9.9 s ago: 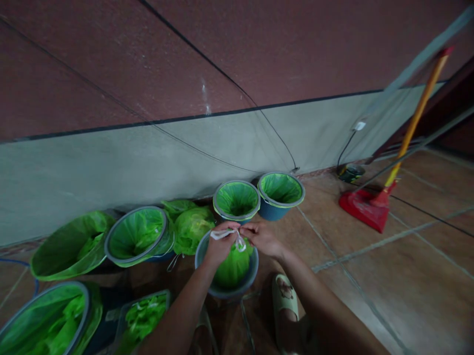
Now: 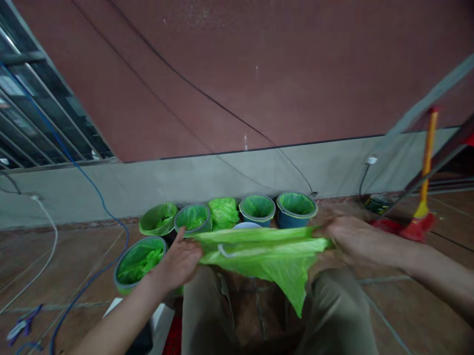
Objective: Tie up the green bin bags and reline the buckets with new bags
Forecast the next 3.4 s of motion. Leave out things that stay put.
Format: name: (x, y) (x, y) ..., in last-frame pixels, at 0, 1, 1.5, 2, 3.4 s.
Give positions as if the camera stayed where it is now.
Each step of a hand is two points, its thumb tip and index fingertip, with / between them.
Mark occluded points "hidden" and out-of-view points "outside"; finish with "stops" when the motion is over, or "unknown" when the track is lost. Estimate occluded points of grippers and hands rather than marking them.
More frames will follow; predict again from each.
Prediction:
green bin bag with white drawstring: (267, 256) (251, 236) (279, 229) (275, 243) (270, 279)
left hand: (197, 262)/(199, 265) (213, 238)/(221, 230) (226, 252)/(226, 248) (215, 237)/(221, 233) (241, 266)/(237, 262)
right hand: (317, 244)/(323, 246) (278, 228)/(274, 229) (346, 211)/(343, 205) (349, 233)/(345, 229) (291, 300)/(284, 285)

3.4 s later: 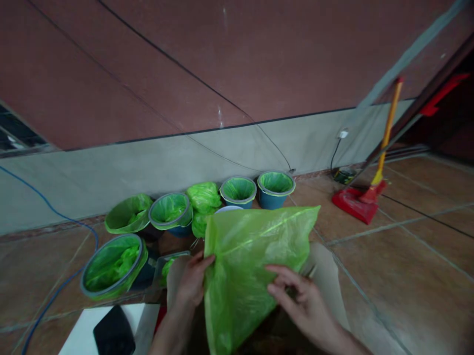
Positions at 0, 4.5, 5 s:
green bin bag with white drawstring: (250, 266) (231, 231) (235, 233)
left hand: (219, 259)/(216, 254) (214, 224)/(206, 219) (208, 220)/(210, 221)
right hand: (271, 287)/(264, 271) (243, 219)/(245, 212) (249, 211)/(249, 211)

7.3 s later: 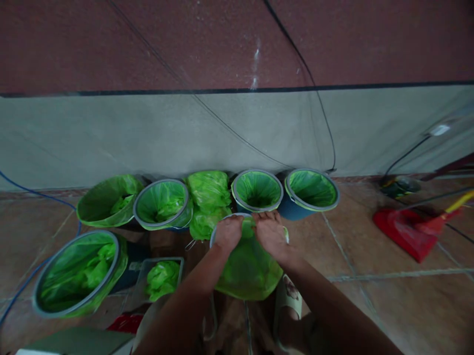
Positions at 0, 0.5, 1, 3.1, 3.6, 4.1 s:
green bin bag with white drawstring: (248, 262) (251, 254) (251, 259) (252, 264) (255, 253) (259, 252)
left hand: (238, 222)/(241, 224) (228, 219)/(229, 222) (232, 220)/(233, 220) (243, 224)/(245, 228) (229, 220)/(231, 222) (230, 217)/(232, 218)

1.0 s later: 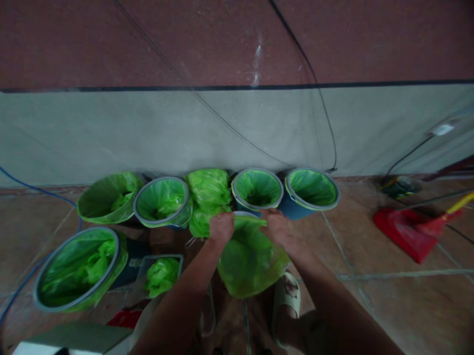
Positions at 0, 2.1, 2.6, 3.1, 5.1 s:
green bin bag with white drawstring: (250, 257) (251, 262) (254, 251) (258, 250) (244, 250)
left hand: (231, 218)/(233, 218) (243, 223)/(244, 226) (228, 218)/(230, 220) (229, 215)/(231, 216) (220, 223)/(221, 220)

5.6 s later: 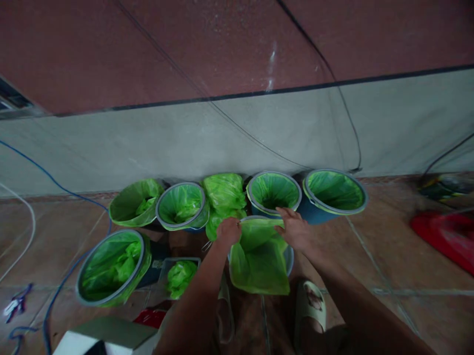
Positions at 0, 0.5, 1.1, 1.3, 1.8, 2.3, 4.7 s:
green bin bag with white drawstring: (259, 256) (255, 261) (255, 262) (255, 259) (261, 235) (264, 251) (262, 260)
left hand: (240, 226)/(241, 226) (237, 230)/(234, 215) (224, 217)/(227, 212) (216, 214)/(219, 210) (202, 210)/(204, 202) (207, 254)/(208, 260) unknown
right hand: (278, 224)/(277, 209) (272, 228)/(262, 224) (272, 251)/(274, 234) (282, 266)/(279, 260) (329, 226)/(321, 216) (330, 285)/(318, 286) (321, 272)/(317, 260)

